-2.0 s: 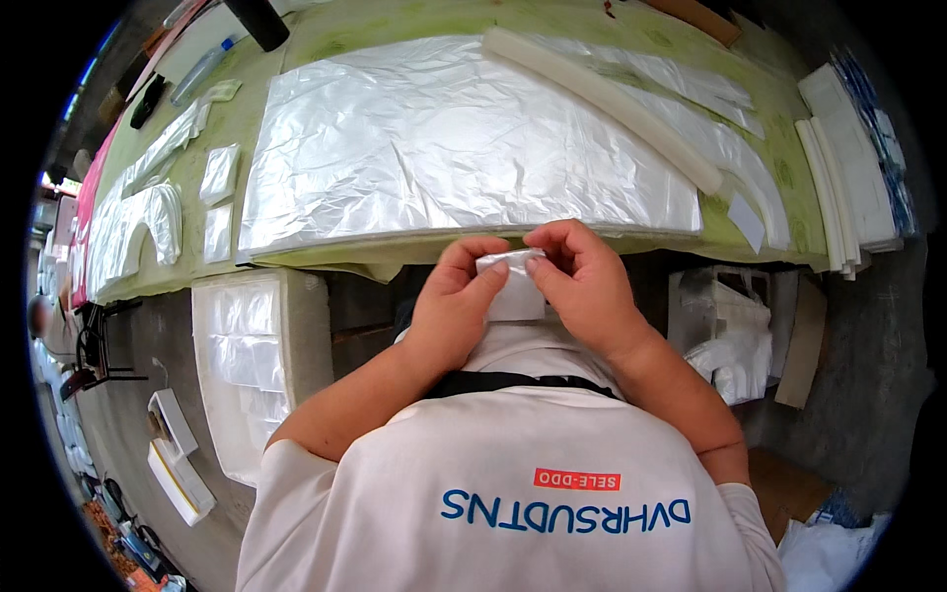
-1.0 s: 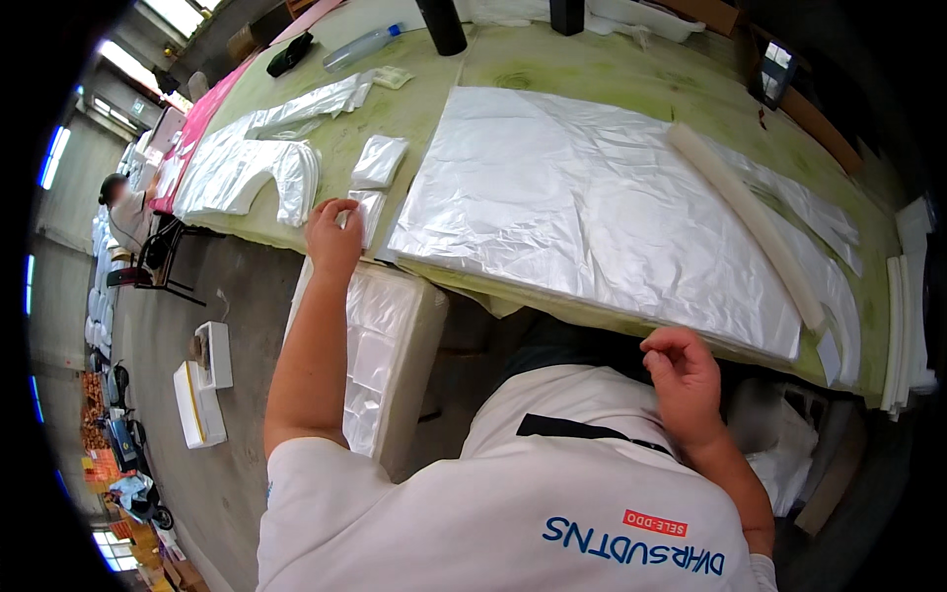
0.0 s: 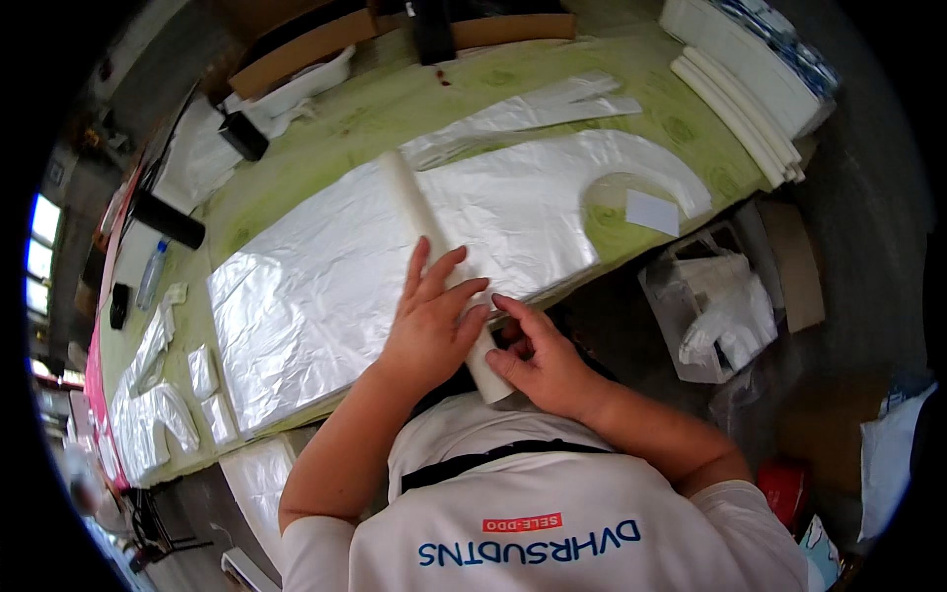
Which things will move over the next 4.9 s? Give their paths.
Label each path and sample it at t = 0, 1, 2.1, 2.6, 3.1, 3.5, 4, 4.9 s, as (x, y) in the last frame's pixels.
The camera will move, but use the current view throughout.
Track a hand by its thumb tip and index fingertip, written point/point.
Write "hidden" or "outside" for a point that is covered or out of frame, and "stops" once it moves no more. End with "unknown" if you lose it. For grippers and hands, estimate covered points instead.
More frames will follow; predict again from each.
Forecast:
long white foam tube: (435, 263) (415, 285) (415, 285) (418, 281) (373, 304) (369, 309) (356, 321) (239, 349)
thin white plastic vest bag: (451, 237) (501, 199) (436, 245) (382, 267) (332, 282) (320, 287) (306, 298) (228, 334)
left hand: (474, 313)/(481, 280) (520, 235)/(508, 234) (300, 293)/(278, 266) (384, 308)/(378, 258) (378, 334)/(366, 294) (362, 345)/(311, 307) (332, 364)/(328, 342) (268, 399)/(222, 369)
right hand: (492, 359)/(500, 307) (555, 226)/(554, 198) (629, 158)/(622, 152) (441, 386)/(420, 359) (460, 320)/(446, 282) (367, 293)/(346, 248) (394, 389)/(370, 381) (436, 415)/(417, 413)

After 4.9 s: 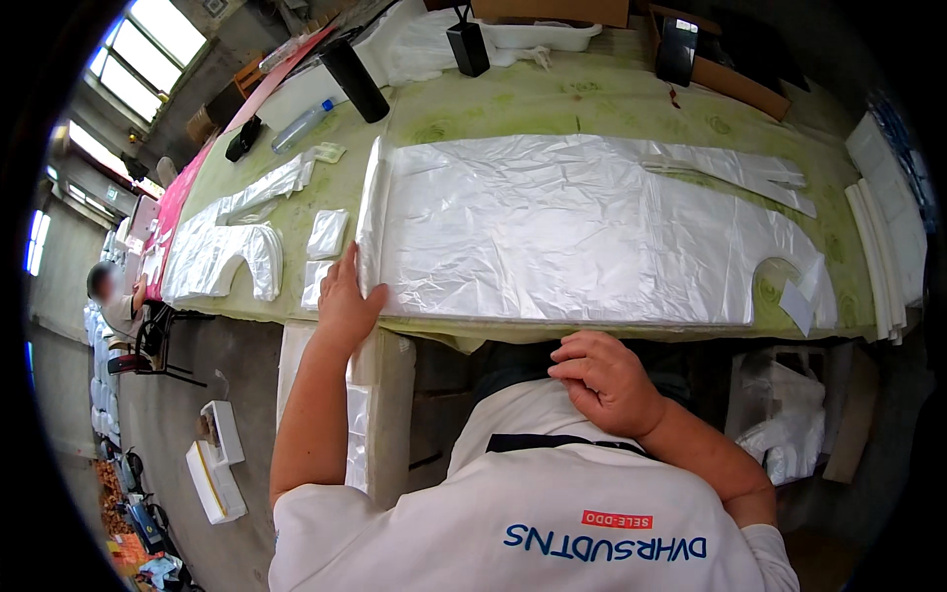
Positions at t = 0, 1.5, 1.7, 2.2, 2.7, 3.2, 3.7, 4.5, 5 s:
long white foam tube: (368, 234) (543, 299) (546, 300) (538, 297) (541, 296) (546, 299) (556, 285) (586, 273) (616, 300)
thin white plastic vest bag: (371, 215) (562, 257) (563, 260) (548, 261) (553, 262) (559, 262) (564, 248) (600, 231) (614, 265)
left hand: (384, 292)/(351, 242) (567, 353)/(524, 285) (567, 390)/(527, 315) (559, 384)/(509, 313) (571, 388)/(537, 316) (569, 389)/(531, 313) (585, 361)/(551, 298) (617, 361)/(588, 289) (577, 319)/(565, 244)
right hand: (569, 385)/(558, 374) (593, 335)/(575, 328) (569, 328)/(554, 335) (560, 339)/(554, 341) (555, 342)/(560, 336) (571, 352)/(568, 360) (595, 347)/(584, 323) (636, 332)/(623, 319) (653, 364)/(651, 343)

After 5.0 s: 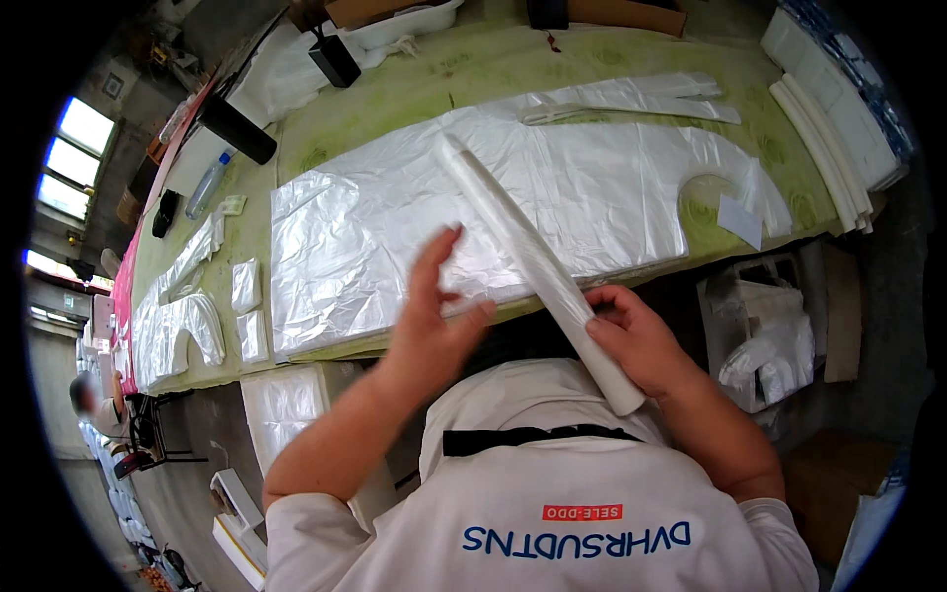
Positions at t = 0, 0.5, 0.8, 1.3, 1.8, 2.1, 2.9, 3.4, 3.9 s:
long white foam tube: (539, 266) (548, 278) (549, 278) (552, 281) (549, 282) (661, 398) (562, 176) (620, 266) (607, 242)
thin white plastic vest bag: (513, 234) (519, 247) (521, 247) (521, 247) (509, 240) (506, 227) (496, 221) (496, 221) (505, 232)
left hand: (484, 303)/(450, 230) (452, 182)/(442, 175) (452, 185)/(443, 192) (443, 162)/(448, 175) (423, 156)/(419, 162) (431, 151)/(426, 150) (488, 303)/(478, 257) (505, 282)/(498, 247) (527, 343)/(549, 267)
right hand: (584, 326)/(580, 303) (610, 345)/(598, 323) (612, 344)/(600, 321) (616, 344)/(602, 324) (618, 396)/(616, 342) (710, 474)/(707, 438) (658, 274)/(658, 230) (693, 343)/(701, 299) (692, 322)/(696, 273)

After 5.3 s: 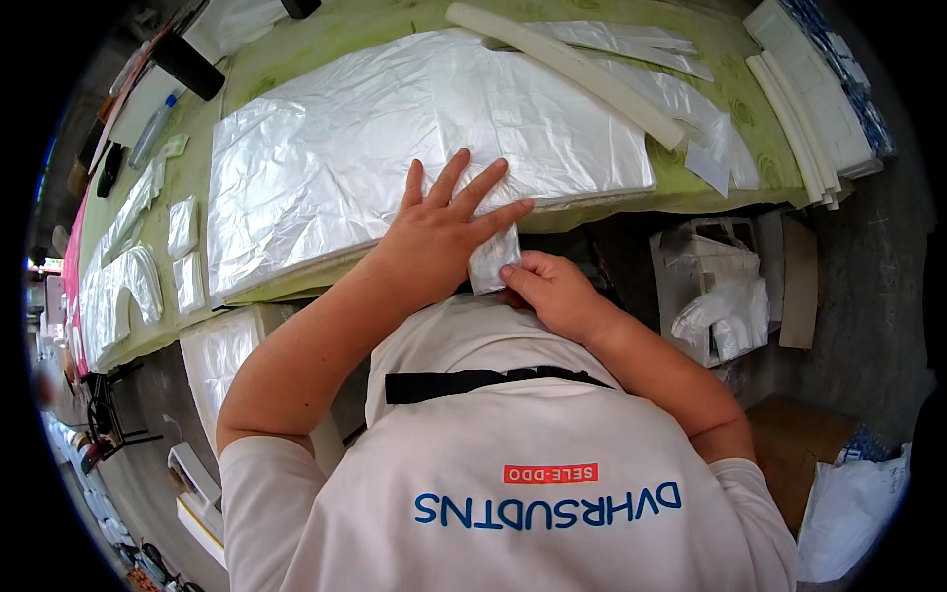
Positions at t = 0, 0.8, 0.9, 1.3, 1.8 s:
thin white plastic vest bag: (485, 185) (486, 198) (484, 204) (483, 152) (470, 136)
left hand: (456, 245)/(517, 197) (458, 243)/(493, 219) (466, 243)/(490, 213) (452, 207)/(432, 139) (451, 204)/(425, 127)
right hand: (503, 268)/(500, 285) (535, 244)/(516, 214) (521, 228)/(508, 208) (496, 180)/(502, 174) (486, 156)/(503, 153)

